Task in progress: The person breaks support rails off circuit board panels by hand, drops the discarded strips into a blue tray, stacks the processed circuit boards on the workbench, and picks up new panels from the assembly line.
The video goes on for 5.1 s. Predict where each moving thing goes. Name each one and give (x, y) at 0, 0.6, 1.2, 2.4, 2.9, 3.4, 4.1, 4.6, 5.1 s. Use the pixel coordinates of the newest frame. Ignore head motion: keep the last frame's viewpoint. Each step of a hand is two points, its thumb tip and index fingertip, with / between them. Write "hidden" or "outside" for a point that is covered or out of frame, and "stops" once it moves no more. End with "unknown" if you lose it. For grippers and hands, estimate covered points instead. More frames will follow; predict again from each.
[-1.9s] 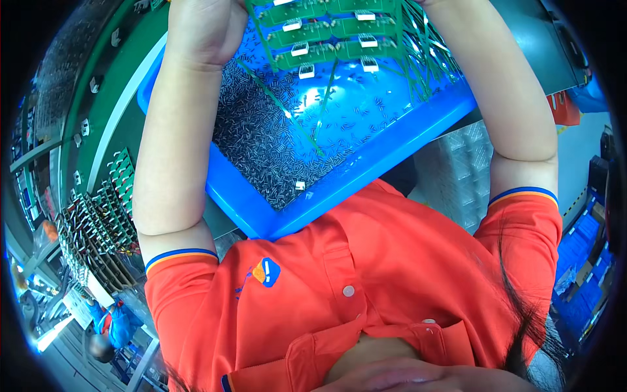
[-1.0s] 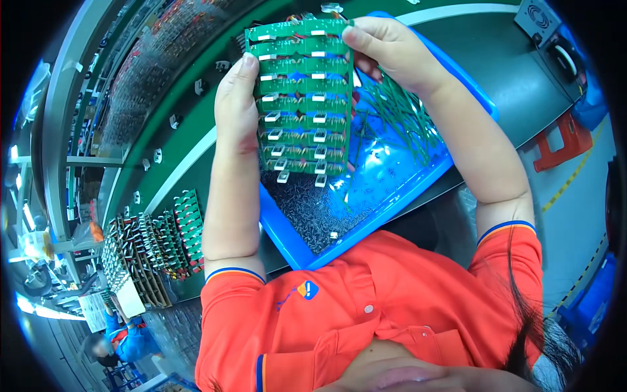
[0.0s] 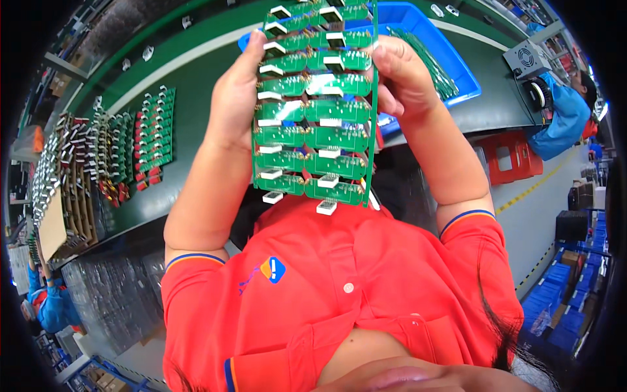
green circuit board panel with white connectors: (313, 103) (301, 106) (296, 94) (303, 78) (310, 78) (193, 55) (179, 139) (185, 89) (200, 100)
thin green support rail strip: (373, 103) (353, 111) (348, 95) (354, 74) (363, 68) (364, 66) (360, 82) stops
left hand: (248, 31)/(305, 32) (247, 41)/(285, 45) (243, 36)/(290, 39) (233, 24)/(270, 28) (245, 24)/(274, 29) (140, 12)/(171, 4) (194, 121)/(184, 122) (242, 104)/(241, 89) (257, 129)/(240, 109)
right hand: (377, 43)/(361, 77) (355, 65)/(352, 99) (340, 89)/(344, 119) (347, 123)/(356, 141) (363, 109)/(361, 134) (395, 87)/(399, 104) (406, 95)/(402, 81) (415, 94)/(410, 81) (429, 95)/(424, 86)

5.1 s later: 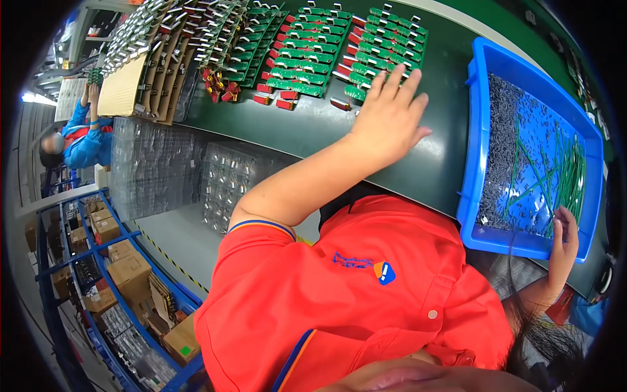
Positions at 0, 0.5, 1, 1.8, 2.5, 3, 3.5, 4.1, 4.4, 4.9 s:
green circuit board panel with white connectors: (580, 86) (580, 86) (580, 86) (580, 86) hidden hidden hidden (591, 126) (590, 127) (588, 129)
left hand: (425, 132)/(422, 97) (314, 85)/(312, 78) (311, 77)/(306, 78) (474, 123)/(492, 94) (468, 143)/(487, 119) (499, 142)/(512, 119) (319, 70)/(316, 64) (316, 52)/(308, 56) (330, 57)/(325, 53) (289, 23)/(290, 46)

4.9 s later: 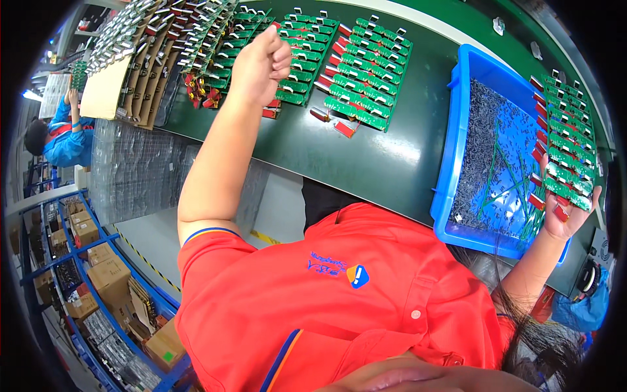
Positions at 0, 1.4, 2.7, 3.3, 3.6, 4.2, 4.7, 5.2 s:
left hand: (272, 30)/(271, 54) (292, 19)/(296, 30) (322, 40)/(317, 35) (303, 9)/(306, 18) (325, 30)/(319, 25) (312, 2)/(318, 9) (322, 16)/(317, 15) (545, 174)/(520, 174)
right hand: (598, 192)/(584, 149) (594, 197)/(585, 150) (592, 182)/(578, 153) (591, 181)/(578, 152) (591, 183)/(577, 153) (593, 180)/(577, 148) (593, 175)/(574, 142) (601, 195)/(588, 155)

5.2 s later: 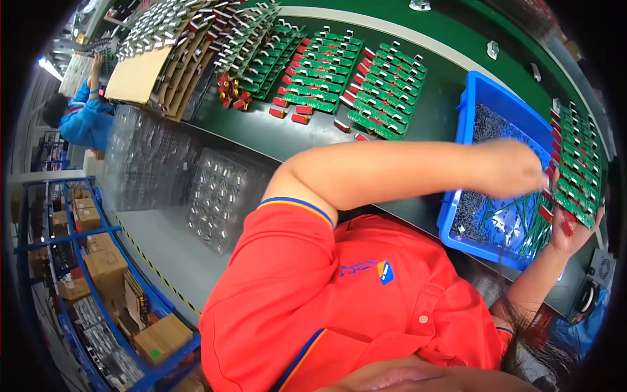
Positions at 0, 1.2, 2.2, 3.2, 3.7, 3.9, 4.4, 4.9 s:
green circuit board panel with white connectors: (576, 165) (582, 183) hidden hidden hidden hidden (579, 194) (579, 186)
left hand: (540, 185)/(519, 187) (503, 234)/(502, 230) (578, 180)/(581, 175) (568, 177)/(568, 172) (561, 181)/(569, 180) (564, 172)/(569, 171) (567, 168)/(575, 163) (565, 153)/(570, 149)
right hand: (597, 208)/(585, 173) (595, 215)/(589, 189) unknown

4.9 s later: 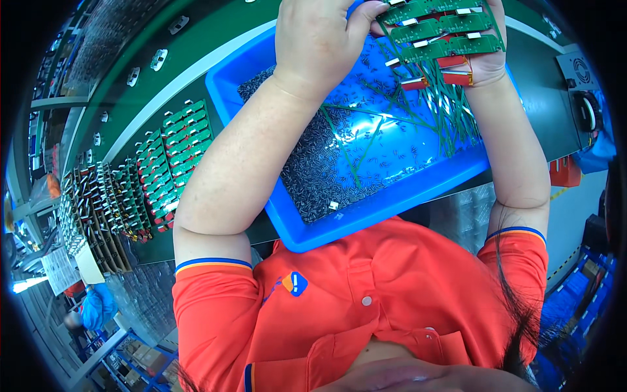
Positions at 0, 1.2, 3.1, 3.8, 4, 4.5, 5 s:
green circuit board panel with white connectors: (439, 22) (431, 22) (432, 40) (425, 38) (424, 38) (422, 38) (419, 38)
left hand: (372, 9)/outside outside outside outside outside outside outside

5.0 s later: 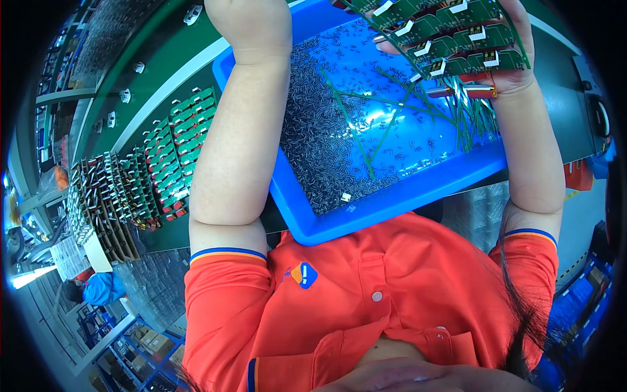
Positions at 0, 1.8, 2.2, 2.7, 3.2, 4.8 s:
left hand: outside (453, 272)/(446, 261) (440, 273)/(434, 263) (437, 277)/(432, 267) (432, 282)/(428, 273) (468, 267)/(462, 248)

